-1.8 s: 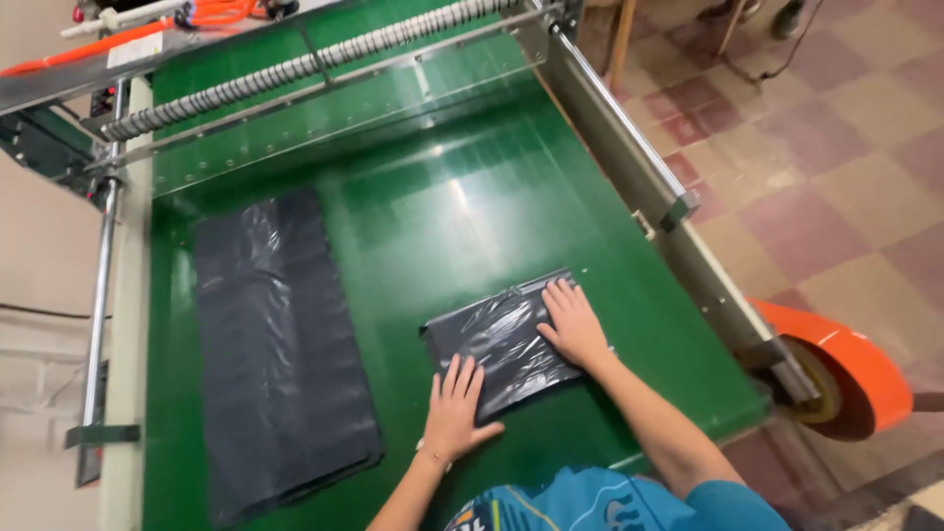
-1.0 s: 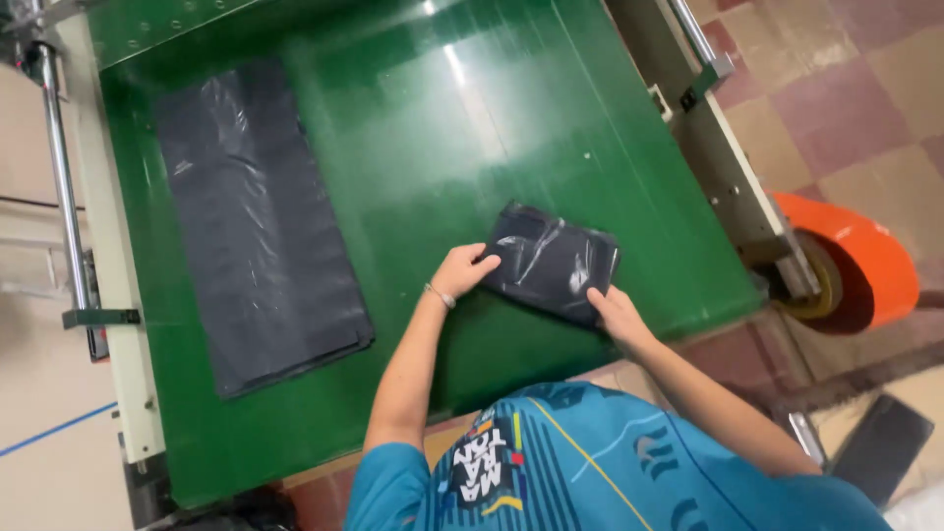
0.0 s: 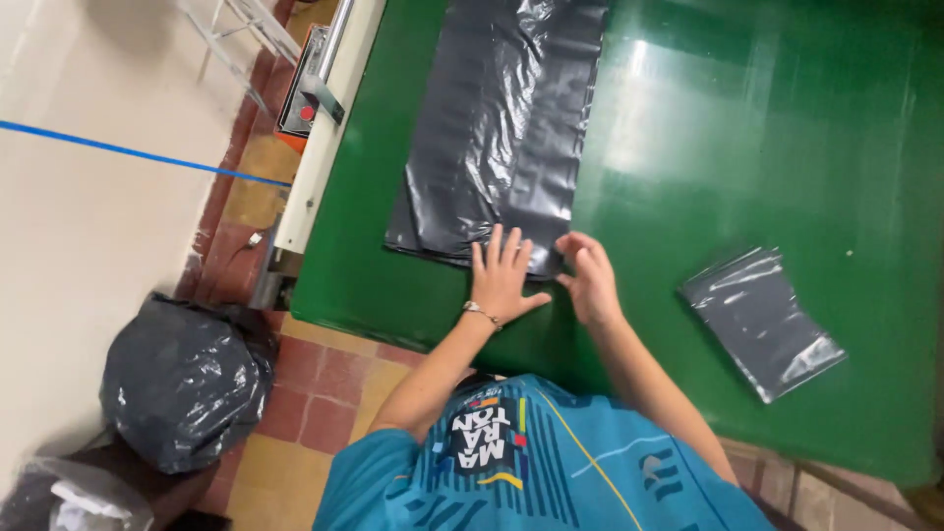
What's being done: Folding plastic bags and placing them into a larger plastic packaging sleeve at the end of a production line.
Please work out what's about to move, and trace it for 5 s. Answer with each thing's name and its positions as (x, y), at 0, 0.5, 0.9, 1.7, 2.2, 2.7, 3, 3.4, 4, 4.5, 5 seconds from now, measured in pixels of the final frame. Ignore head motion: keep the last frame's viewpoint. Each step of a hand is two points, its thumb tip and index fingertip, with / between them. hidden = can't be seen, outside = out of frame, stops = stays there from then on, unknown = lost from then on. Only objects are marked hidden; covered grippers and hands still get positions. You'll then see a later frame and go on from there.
black plastic bag bundle: (499, 125) (499, 124) (496, 134) (538, 173) (538, 168) (530, 201) (526, 223) (531, 218) (523, 220) (517, 275) (556, 248)
left hand: (549, 301)/(527, 243) (526, 251)/(522, 237) (512, 261)/(518, 234) (470, 161)/(466, 159) (459, 155)/(439, 170) (455, 156)/(447, 163) (440, 158)/(441, 162) (519, 196)/(523, 162) (472, 278)/(478, 239) (533, 247)/(521, 271) (525, 214)/(512, 209)
right hand: (584, 250)/(575, 235) (570, 255)/(582, 234) (546, 242)/(536, 217) (602, 196)/(615, 194) (595, 125)/(628, 123) (602, 162)/(599, 149) (582, 249)/(584, 245) (573, 208)/(562, 183) (539, 250)/(558, 208) (527, 333)/(514, 310) (578, 292)/(570, 295)

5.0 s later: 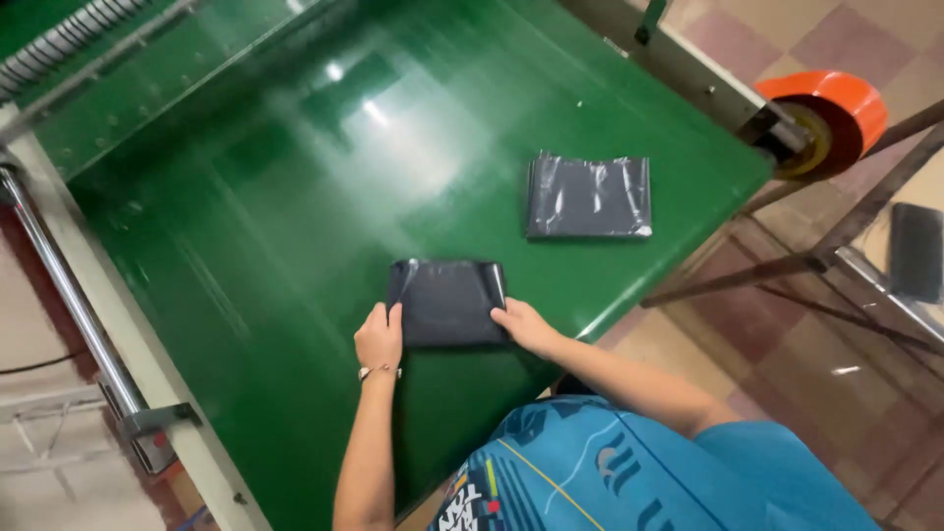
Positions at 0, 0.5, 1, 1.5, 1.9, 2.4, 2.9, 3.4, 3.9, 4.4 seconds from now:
folded black plastic bag bundle: (588, 196) (588, 196) (588, 196) (595, 212) (593, 214) (705, 202) outside outside outside outside
black plastic bag bundle: (447, 304) (455, 312) (535, 286) (594, 203) (593, 206) (701, 207) outside outside outside outside
left hand: (399, 311)/(389, 317) (413, 302)/(391, 305) (490, 291)/(482, 284) (543, 185)/(528, 185) (551, 187)/(526, 192) (680, 191)/(681, 169) outside outside outside outside
right hand: (490, 315)/(489, 322) (496, 323)/(492, 322) (563, 292)/(573, 267) (623, 193)/(644, 193) (622, 203)/(642, 189) (708, 217)/(715, 148) outside outside outside outside

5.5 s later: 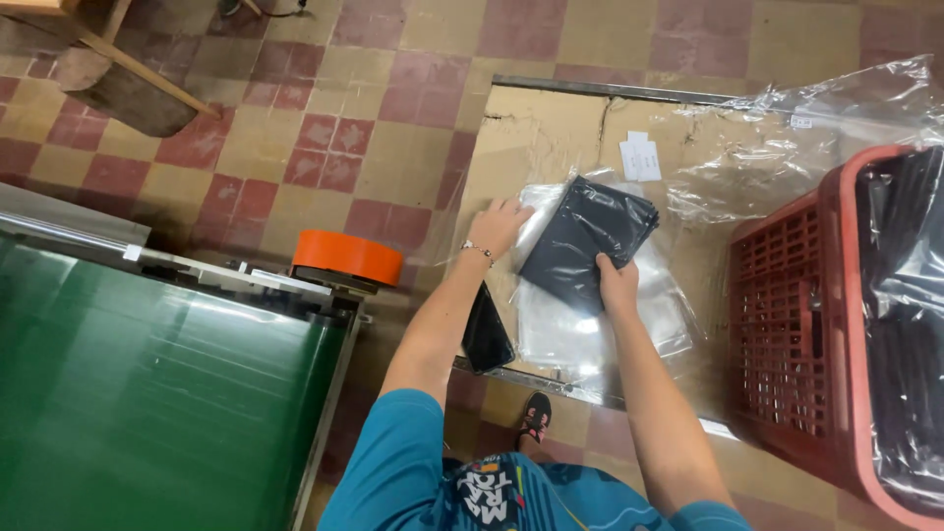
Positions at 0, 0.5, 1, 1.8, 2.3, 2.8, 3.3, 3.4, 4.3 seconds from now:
folded black plastic bag bundle: (587, 243) (588, 246) (591, 252) (564, 247) (341, 414) (302, 480) (288, 489) (268, 509) (248, 526)
black plastic bag bundle: (587, 243) (588, 246) (591, 252) (564, 247) (341, 414) (302, 480) (288, 489) (268, 509) (248, 526)
clear plastic packaging sleeve: (509, 207) (510, 218) (501, 217) (281, 369) (209, 421) (204, 419) (164, 440) (166, 439) (177, 462)
left hand: (519, 224)/(533, 214) (514, 230)/(518, 220) (508, 214)/(508, 209) (192, 409)/(152, 401) (117, 457)/(67, 444) (252, 460)/(245, 460) (202, 479)/(202, 481) (206, 484)/(202, 476) (204, 480)/(202, 484)
right hand: (601, 255)/(610, 249) (599, 260)/(607, 252) (602, 262)/(610, 254) (577, 257)/(588, 230) (345, 425)/(364, 405) (308, 485)/(320, 473) (296, 492)/(305, 475) (270, 508)/(280, 485) (244, 495)/(250, 476)

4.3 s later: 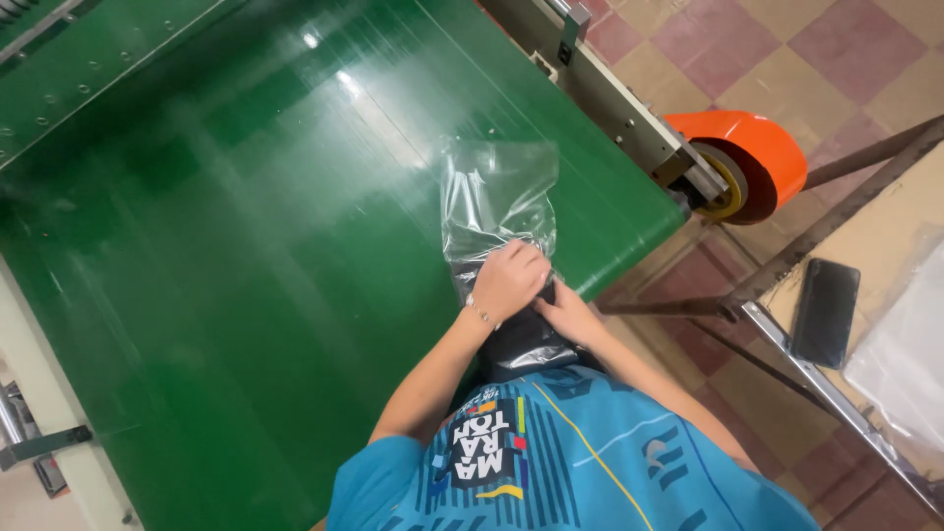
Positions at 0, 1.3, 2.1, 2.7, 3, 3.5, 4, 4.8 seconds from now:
folded black plastic bag bundle: (516, 324) (513, 282) (511, 272) (517, 287) (518, 290) (466, 195) (489, 244) (648, 365)
black plastic bag bundle: (516, 324) (513, 282) (511, 272) (517, 287) (518, 290) (466, 195) (489, 244) (648, 365)
clear plastic packaging sleeve: (501, 229) (512, 233) (504, 237) (507, 263) (518, 283) (477, 208) (501, 252) (653, 367)
left hand: (545, 265)/(538, 266) (461, 311)/(459, 311) unknown
right hand: (535, 298)/(536, 285) (565, 271)/(566, 280) (565, 280)/(574, 285) (574, 278)/(584, 283) (575, 253)/(581, 254) (558, 178)/(569, 195) (544, 287)/(531, 322) (650, 355)/(647, 382)

